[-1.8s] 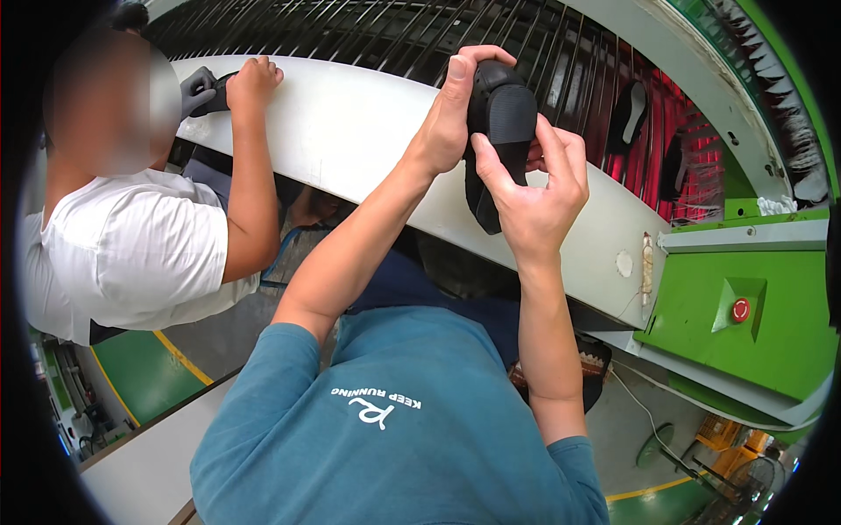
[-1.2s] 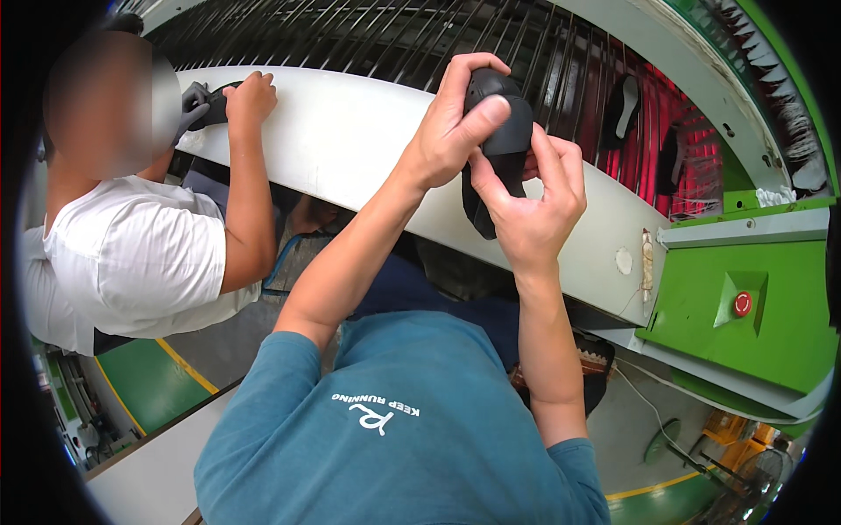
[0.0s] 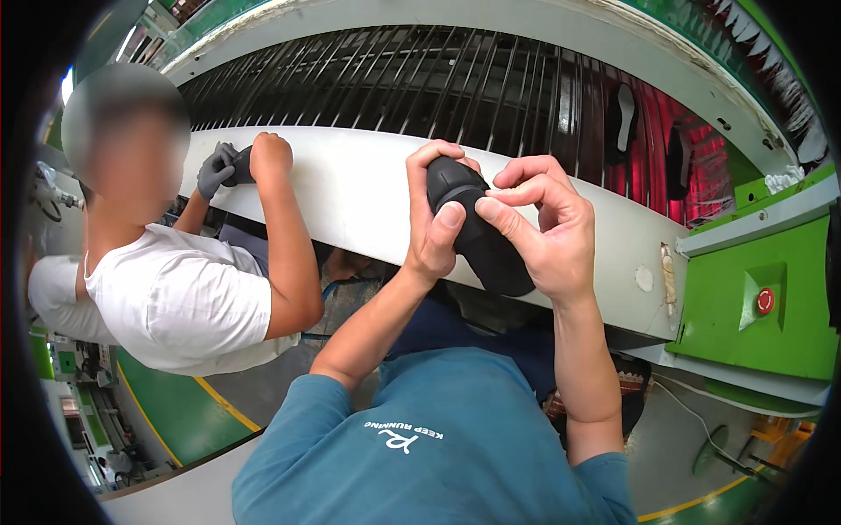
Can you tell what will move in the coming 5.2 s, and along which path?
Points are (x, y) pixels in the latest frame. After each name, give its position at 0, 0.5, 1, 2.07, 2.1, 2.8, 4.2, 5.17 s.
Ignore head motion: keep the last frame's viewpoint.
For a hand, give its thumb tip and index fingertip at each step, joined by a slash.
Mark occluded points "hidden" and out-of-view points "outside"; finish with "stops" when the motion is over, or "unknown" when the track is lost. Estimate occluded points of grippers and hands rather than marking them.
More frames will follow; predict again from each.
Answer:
black dotted shoe with sole on green last: (476, 223) (481, 264) (479, 272) (480, 260) (480, 261) (485, 255) (501, 252) (514, 236)
left hand: (458, 210)/(453, 149) (446, 267)/(435, 224) (446, 264)/(436, 227) (473, 268)/(438, 222) (473, 268)/(438, 222) (482, 253)/(437, 201) (485, 273)/(477, 251) (499, 255)/(489, 232)
right hand: (484, 211)/(495, 203) (468, 269)/(482, 255) (464, 271)/(476, 255) (505, 277)/(518, 269) (505, 276)/(518, 269) (526, 254)/(533, 233) (512, 265)/(536, 252) (527, 246)/(560, 214)

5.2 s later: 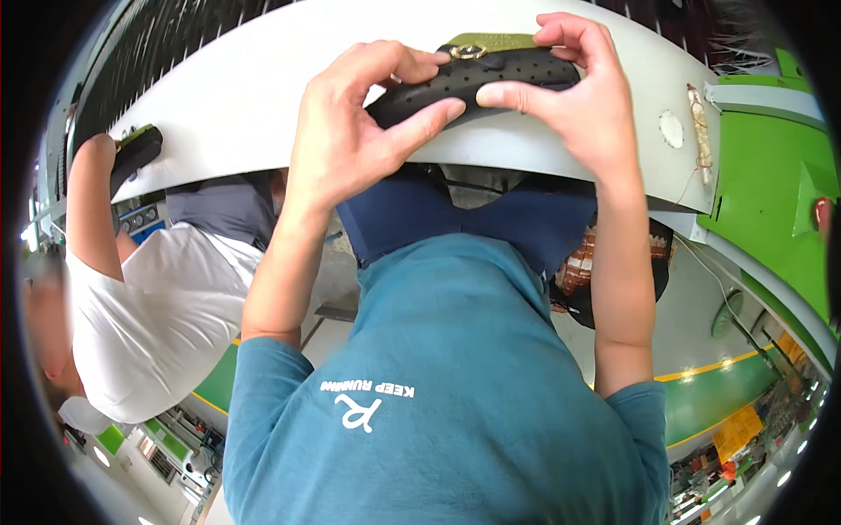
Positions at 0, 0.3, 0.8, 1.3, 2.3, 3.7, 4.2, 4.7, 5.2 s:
black dotted shoe with sole on green last: (476, 79) (476, 88) (480, 80) (476, 60) (409, 48) hidden hidden hidden hidden
left hand: (448, 110)/(422, 81) (444, 124)/(418, 99) (448, 116)/(403, 96) (448, 106)/(397, 81) (467, 153)/outside (492, 80)/(486, 63) (556, 42)/(520, 36) (537, 13)/(505, 16) (549, 11)/(517, 16)
right hand: (492, 89)/(536, 36) (529, 112)/(552, 100) (532, 106)/(557, 71) (504, 84)/(534, 44) outside (519, 48)/(523, 51) (602, 29)/(602, 23) unknown

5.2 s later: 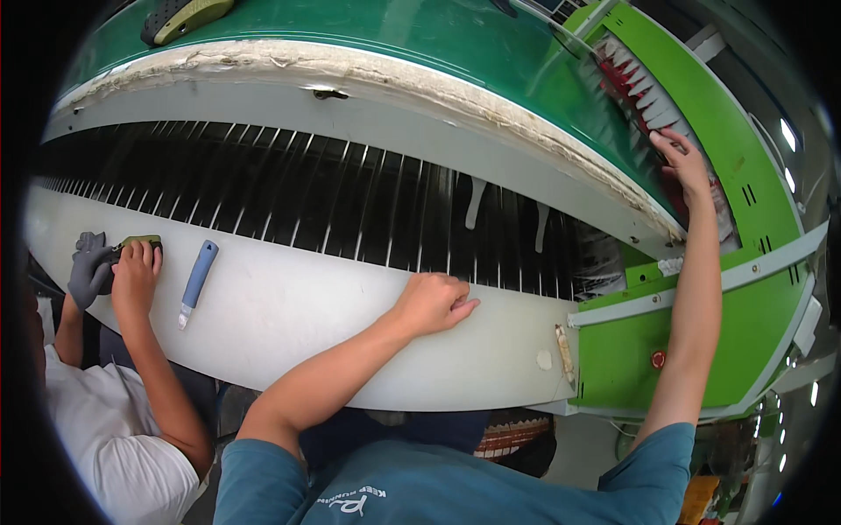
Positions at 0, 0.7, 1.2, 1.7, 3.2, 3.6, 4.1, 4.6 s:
black dotted shoe upper on green last: (472, 201) (472, 201) (472, 201) (474, 198) (464, 325) (501, 384) (501, 384) (446, 344)
black ribbed rubber sole: hidden hidden (620, 129) (635, 140) (630, 120) (643, 299) (500, 406) (508, 393)
left hand: (474, 303)/(452, 306) (476, 305)/(453, 309) (464, 289)/(452, 289) (470, 238)/(477, 213) (399, 367)/(430, 364) (492, 359)/(507, 316) (490, 352)/(546, 378) (512, 334)/(502, 300)
right hand: (657, 136)/(660, 139) (674, 198)/(686, 202) (635, 153)/(640, 138) (641, 144)/(642, 147) (629, 137)/(630, 138) (626, 310)/(608, 290) (487, 433)/(451, 425) (502, 414)/(491, 399)

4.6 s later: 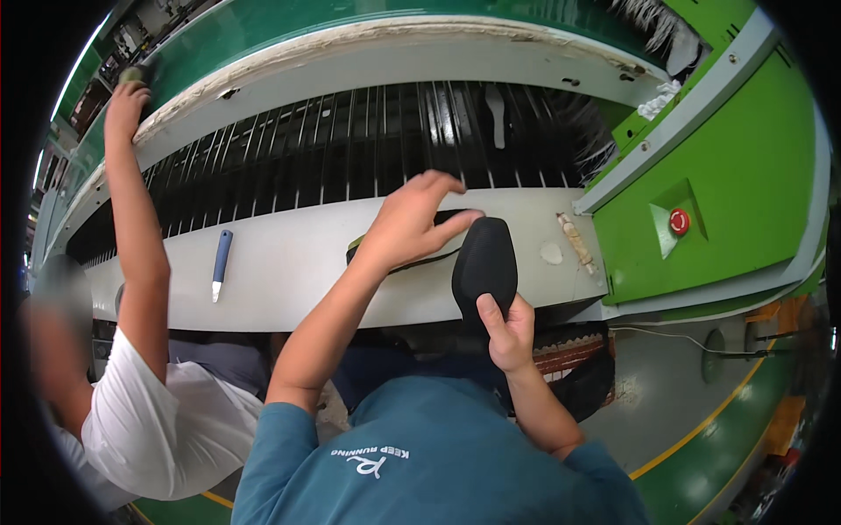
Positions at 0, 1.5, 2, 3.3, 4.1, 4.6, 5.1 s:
black dotted shoe upper on green last: (418, 244) (396, 274) (386, 252) (397, 261) (399, 261) (398, 263) (406, 263)
black ribbed rubber sole: (485, 278) (453, 312) (435, 302) (424, 306) stops
left hand: (471, 214)/(458, 188) (408, 271)/(415, 240) (390, 244)/(405, 212) (412, 270)/(420, 221) (412, 268)/(420, 224) (410, 270)/(419, 231) (406, 271)/(426, 230)
right hand: (481, 302)/(470, 288) (453, 335)/(447, 301) (446, 316)/(441, 303) (440, 315)/(438, 311) (440, 315)/(440, 315) (440, 317)/(442, 321) (444, 314)/(442, 313)

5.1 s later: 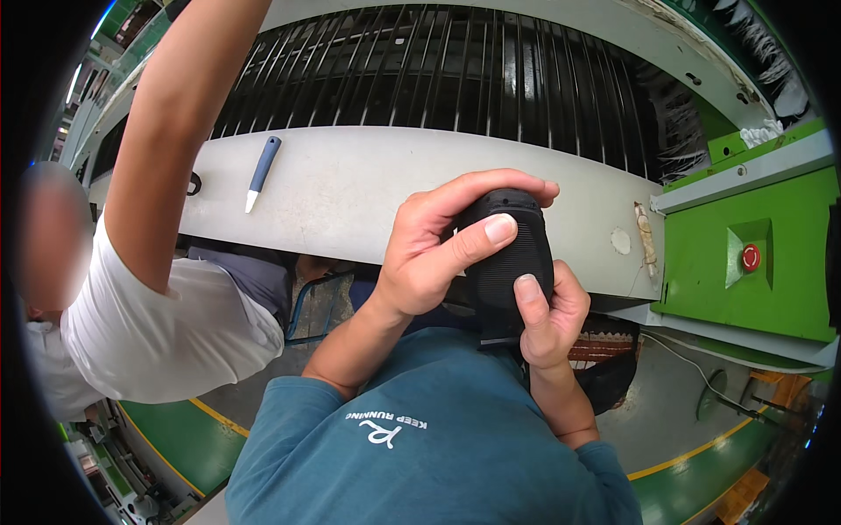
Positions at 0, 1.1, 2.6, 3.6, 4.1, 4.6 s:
black dotted shoe upper on green last: (497, 213) (484, 220) (511, 209) (476, 217) (429, 236) (428, 247)
black ribbed rubber sole: (507, 273) (522, 227) (542, 199) (498, 218) (437, 263) (435, 270)
left hand: (505, 224)/(532, 181) (482, 139)/(532, 135) (516, 158)/(529, 138) (457, 188)/(500, 163) (401, 244)/(431, 193) (407, 252)/(424, 214)
right hand: (520, 281)/(514, 279) (511, 220)/(521, 228) (525, 184)/(531, 183) (472, 222)/(498, 223) (450, 255)/(472, 249) (442, 259)/(466, 257)

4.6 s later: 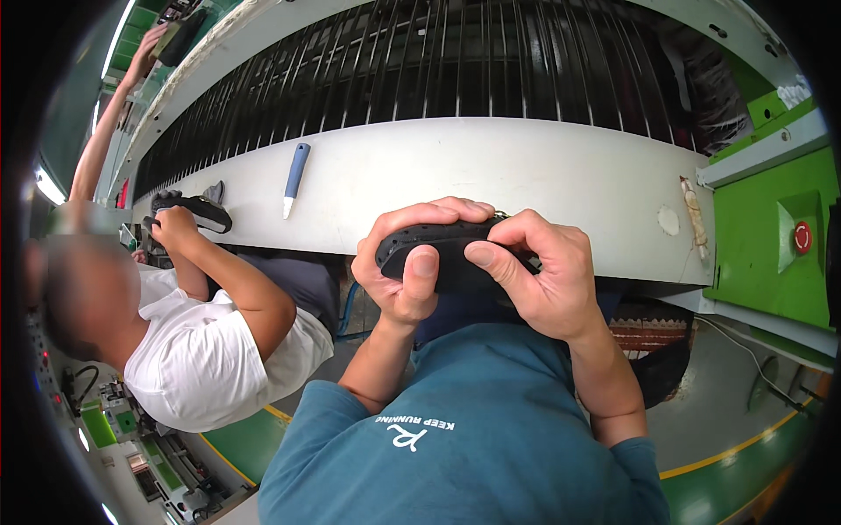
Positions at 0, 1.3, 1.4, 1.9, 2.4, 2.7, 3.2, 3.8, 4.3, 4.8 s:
black dotted shoe upper on green last: (453, 243) (536, 288) (538, 290) (532, 258) (540, 260) (542, 242) (517, 197) (534, 223) (492, 246) (499, 198)
black ribbed rubber sole: (463, 266) (546, 324) (547, 326) (546, 304) (555, 300) (551, 272) (542, 210) (551, 232) (511, 265) (506, 237)
left hand: (429, 251)/(446, 209) (535, 290)/(560, 254) (536, 292)/(562, 251) (563, 281)/(561, 213) (551, 283)/(569, 220) (552, 247)/(576, 172) (536, 210)/(546, 120) (519, 210)/(547, 167) (496, 233)/(507, 194) (460, 272)/(442, 237)
right hand: (469, 254)/(496, 250) (574, 275)/(588, 277) (579, 272)/(591, 276) (568, 246)/(580, 257) (579, 253)/(585, 259) (586, 223)/(589, 239) (568, 170)/(570, 195) (575, 193)/(582, 212) (528, 229)/(545, 232) (561, 213)/(574, 172)

